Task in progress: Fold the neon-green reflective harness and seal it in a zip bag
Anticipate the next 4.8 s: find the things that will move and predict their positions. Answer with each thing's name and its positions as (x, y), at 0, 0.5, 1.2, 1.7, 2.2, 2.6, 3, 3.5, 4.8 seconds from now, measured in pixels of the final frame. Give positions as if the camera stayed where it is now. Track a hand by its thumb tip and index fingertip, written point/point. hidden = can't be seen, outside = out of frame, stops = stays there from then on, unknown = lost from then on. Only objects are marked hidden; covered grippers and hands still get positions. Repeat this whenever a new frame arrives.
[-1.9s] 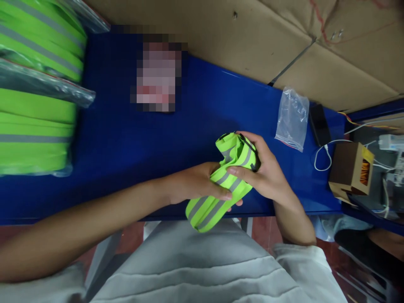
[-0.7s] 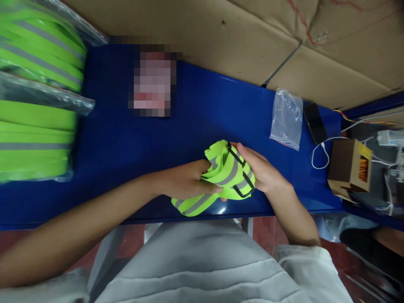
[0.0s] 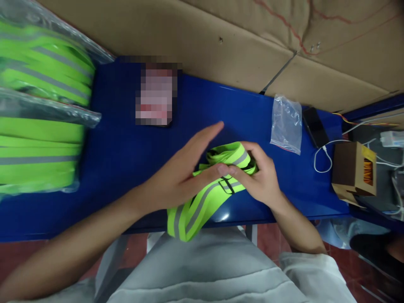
neon-green reflective harness: (218, 178) (223, 190) (225, 184) (224, 187) (243, 173) (242, 172) (244, 171) (231, 173) (228, 170)
left hand: (226, 170)/(228, 130) (231, 164)/(231, 160) (227, 156)/(230, 151) (230, 161)/(228, 153) (248, 209)/(245, 183) (238, 205)/(241, 196) (239, 203)/(239, 165) (238, 191)/(224, 203) (232, 187)/(229, 172)
right hand: (226, 168)/(233, 149) (264, 148)/(248, 151) (246, 155)/(248, 152) (223, 158)/(223, 148) (253, 156)/(249, 140) (266, 154)/(258, 141) (268, 152)/(263, 136) (240, 161)/(243, 140) (239, 159)/(245, 140)

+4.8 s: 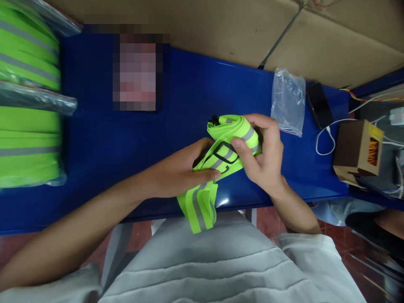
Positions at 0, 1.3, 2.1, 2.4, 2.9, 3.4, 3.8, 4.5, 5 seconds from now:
neon-green reflective harness: (222, 156) (212, 166) (221, 156) (230, 148) (241, 131) (244, 124) (228, 131) (227, 138) (233, 140)
left hand: (227, 173)/(224, 158) (221, 186)/(215, 180) (226, 183)/(230, 175) (229, 171)/(232, 170) (220, 144)/(215, 126) (213, 146)/(193, 100) (234, 199)/(248, 200) (221, 157)/(210, 120) (224, 163)/(216, 156)
right hand: (232, 143)/(239, 121) (206, 182)/(214, 131) (231, 143)/(233, 121) (234, 143)/(248, 109) (253, 129)/(270, 98) (258, 124)/(267, 96) (239, 132)/(253, 106) (236, 142)/(245, 114) (256, 121)/(233, 120)

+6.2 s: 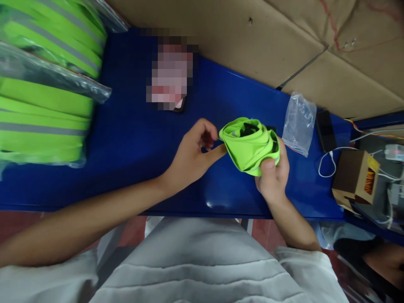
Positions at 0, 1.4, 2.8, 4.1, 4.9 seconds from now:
neon-green reflective harness: (250, 146) (238, 155) (303, 132) (252, 149) (257, 148)
clear zip bag: (299, 124) (299, 124) (253, 105) (216, 89) (233, 96)
left hand: (234, 146)/(215, 140) (236, 176)/(239, 141) (255, 132)/(247, 136) (230, 144)/(237, 147) (234, 153)/(238, 154)
right hand: (263, 161)/(257, 132) (251, 168)/(264, 131) (319, 134)/(300, 116) (262, 145)/(241, 140) (264, 141)/(252, 130)

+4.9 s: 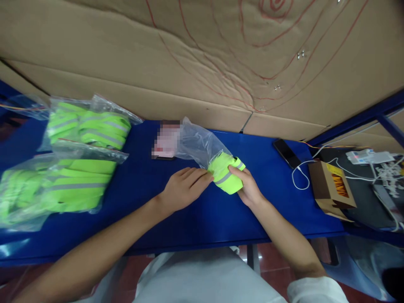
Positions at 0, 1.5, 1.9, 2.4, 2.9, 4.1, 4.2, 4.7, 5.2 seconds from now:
neon-green reflective harness: (227, 173) (219, 181) (219, 183) (217, 187) (214, 184) (214, 181) (213, 184) (215, 191) (205, 189)
clear zip bag: (201, 146) (185, 161) (187, 161) (183, 168) (177, 166) (192, 175) (194, 179) (200, 194) (197, 192)
left hand: (209, 180)/(212, 180) (218, 194)/(218, 164) (219, 195)/(218, 167) (220, 199)/(219, 172) (217, 200)/(216, 170) (218, 186)/(214, 170) (219, 184)/(216, 175) (222, 189)/(222, 185) (213, 169)/(213, 164)
right hand: (228, 167)/(223, 162) (226, 186)/(218, 170) (226, 186)/(216, 170) (222, 188)/(213, 178) (218, 192)/(214, 176) (222, 189)/(219, 172) (224, 189)/(217, 174) (230, 177)/(227, 173) (217, 188)/(213, 175)

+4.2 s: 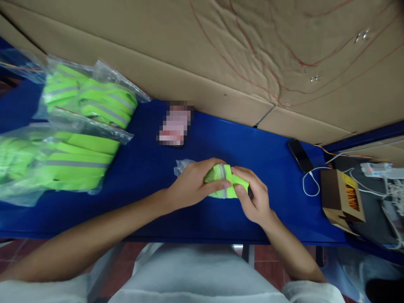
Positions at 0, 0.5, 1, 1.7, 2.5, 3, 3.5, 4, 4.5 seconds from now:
neon-green reflective harness: (225, 181) (226, 188) (215, 185) (207, 206) (212, 194) (210, 193) (211, 194) (213, 199) (214, 206)
clear zip bag: (210, 175) (214, 194) (209, 191) (205, 204) (212, 191) (210, 190) (211, 191) (213, 197) (214, 204)
left hand: (232, 183)/(227, 170) (234, 188)/(232, 182) (226, 164)/(225, 158) (228, 170)/(230, 164) (214, 180)/(219, 170) (207, 165)/(215, 168) (205, 161)/(211, 166) (210, 171)/(209, 172) (214, 178)/(212, 178)
right hand: (236, 188)/(231, 170) (243, 175)/(241, 170) (228, 185)/(225, 170) (225, 188)/(216, 184) (228, 183)/(227, 171) (233, 177)/(234, 174) (237, 170)/(239, 175) (233, 177)/(234, 177) (230, 181)/(231, 183)

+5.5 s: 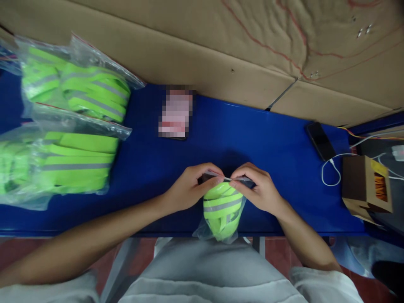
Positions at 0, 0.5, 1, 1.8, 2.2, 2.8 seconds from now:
neon-green reflective harness: (223, 209) (223, 211) (219, 212) (217, 201) (208, 204) (81, 91)
clear zip bag: (222, 209) (222, 212) (217, 213) (217, 200) (207, 201) (80, 89)
left hand: (223, 178)/(224, 179) (221, 174)/(226, 179) (223, 182)/(224, 181) (216, 164)/(220, 147) (205, 202)/(189, 162) (119, 86)/(50, 9)
right hand: (232, 185)/(231, 183) (230, 182)/(230, 182) (229, 183)/(228, 183) (244, 171)/(236, 168) (243, 173)/(233, 163) (228, 177)/(221, 170)

